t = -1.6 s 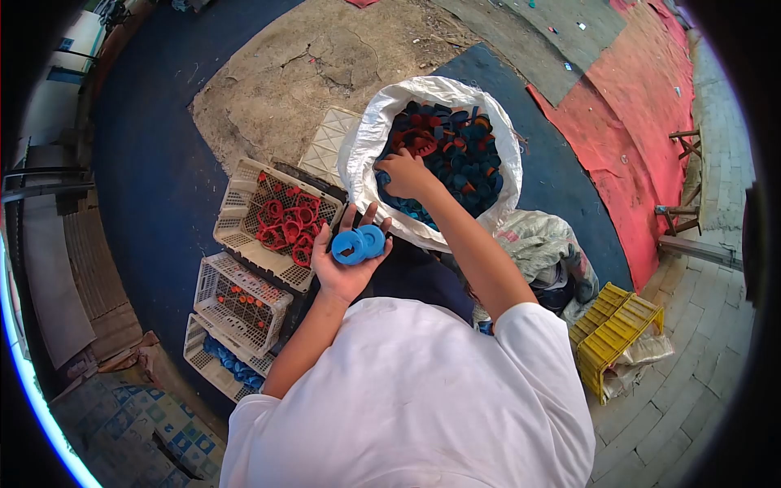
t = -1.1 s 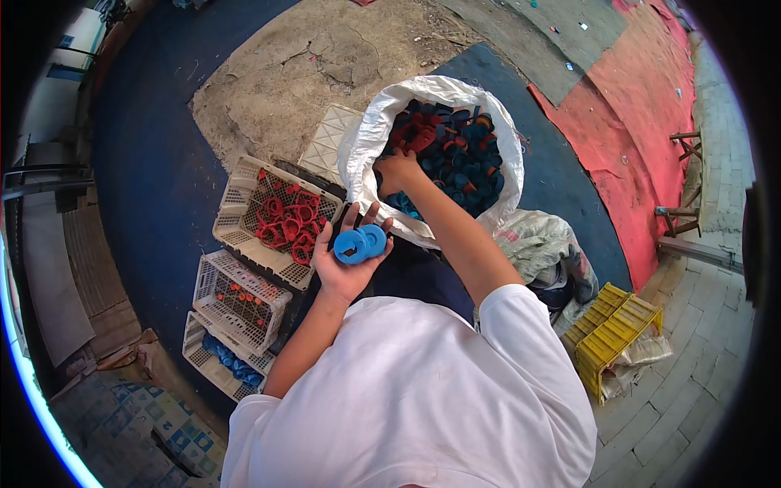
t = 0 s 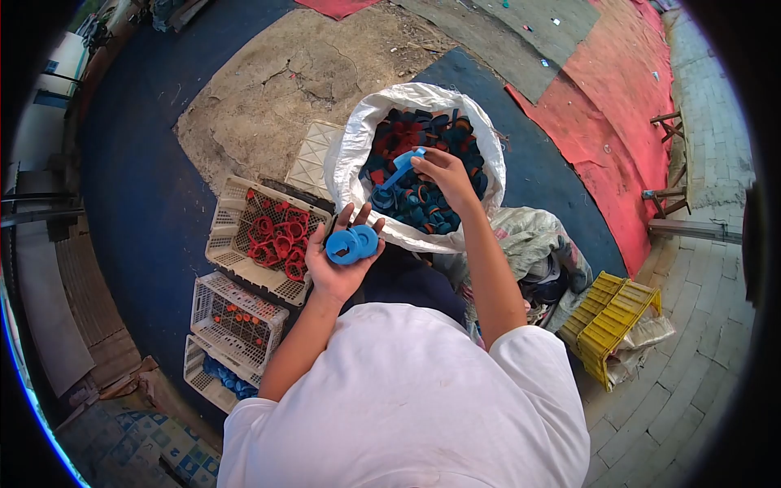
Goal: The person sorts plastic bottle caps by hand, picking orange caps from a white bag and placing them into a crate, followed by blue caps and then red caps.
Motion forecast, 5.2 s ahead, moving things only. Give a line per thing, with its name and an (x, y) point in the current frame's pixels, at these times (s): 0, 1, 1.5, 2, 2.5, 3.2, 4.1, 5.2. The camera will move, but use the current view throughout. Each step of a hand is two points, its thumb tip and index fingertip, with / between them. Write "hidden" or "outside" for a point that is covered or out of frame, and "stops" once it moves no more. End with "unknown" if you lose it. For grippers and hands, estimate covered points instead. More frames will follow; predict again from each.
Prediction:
bunch of blue plastic caps: (351, 244) (373, 208) (353, 225) (348, 231) (350, 225) (379, 208) hidden (381, 207)
blue cap with long tear strip: (402, 167) (384, 189) (359, 211) (355, 215) (355, 211) (389, 191) hidden hidden
torn blue plastic cap: hidden hidden hidden hidden (392, 151) (449, 154) (463, 146) (405, 185)
left hand: (320, 223)/(351, 205) (348, 184)/(380, 168) (322, 205)/(351, 182) (317, 213)/(345, 189) (320, 209)/(347, 186) (355, 186)/(384, 173) unknown
right hand: (415, 161)/(414, 154) (395, 200)/(386, 160) (396, 175)/(388, 163) (395, 188)/(383, 174) (403, 166)/(401, 152) (456, 166)/(460, 160) (465, 157)/(470, 155) (394, 200)/(407, 192)

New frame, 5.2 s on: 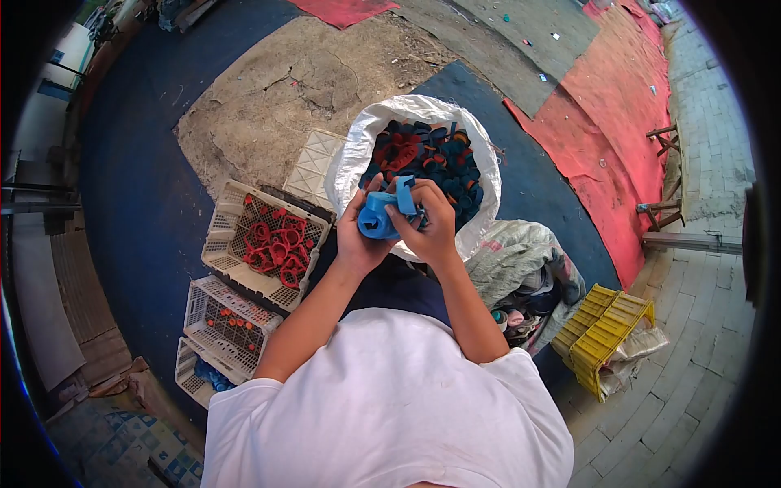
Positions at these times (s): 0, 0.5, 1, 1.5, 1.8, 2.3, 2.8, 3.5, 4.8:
bunch of blue plastic caps: (379, 216) (381, 215) (369, 215) (370, 221) (370, 224) (359, 221) (361, 214) (368, 202) (258, 276)
round light blue cap: hidden hidden hidden hidden hidden hidden (427, 143) (435, 180) (277, 252)
left hand: (358, 192)/(380, 177) (357, 193)/(376, 174) (348, 196)/(362, 171) (347, 198)/(359, 176) (347, 198)/(359, 176) (334, 198)/(346, 177) (338, 189)/(351, 167) (344, 177)/(359, 154) (223, 290)/(226, 265)
right hand: (393, 209)/(405, 202) (392, 238)/(402, 216) (364, 252)/(362, 209) (391, 234)/(403, 195) (433, 153)/(434, 141) (418, 162)/(415, 142) (423, 151)/(435, 129) (446, 191)/(449, 163) (272, 229)/(258, 220)

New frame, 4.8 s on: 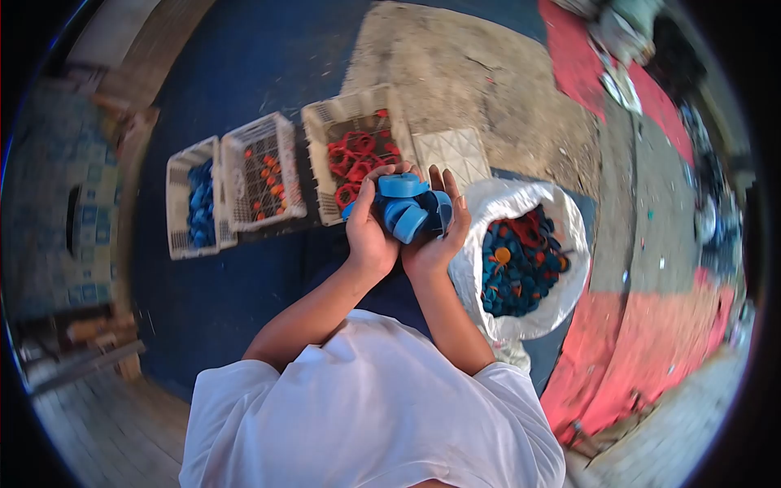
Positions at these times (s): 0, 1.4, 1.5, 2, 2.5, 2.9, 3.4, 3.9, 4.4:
bunch of blue plastic caps: (406, 206) (170, 254) (164, 241) (160, 204) hidden hidden hidden hidden hidden
round light blue cap: (438, 210) (174, 239) (170, 227) (162, 192) hidden hidden hidden hidden hidden
left hand: (366, 180)/(392, 168) (156, 257)/(161, 246) (149, 245)/(154, 235) (149, 205)/(156, 200) (149, 196)/(166, 194) (153, 205)/(168, 200) (165, 206)/(174, 203) (185, 196)/(188, 200) (272, 250)/(274, 257)
right hand: (466, 199)/(445, 170) (172, 229)/(171, 233) (167, 215)/(167, 220) (160, 180)/(160, 184) (156, 169)/(175, 174) (162, 179)/(173, 184) (181, 205)/(186, 206) (214, 226)/(213, 226) (312, 305)/(314, 297)

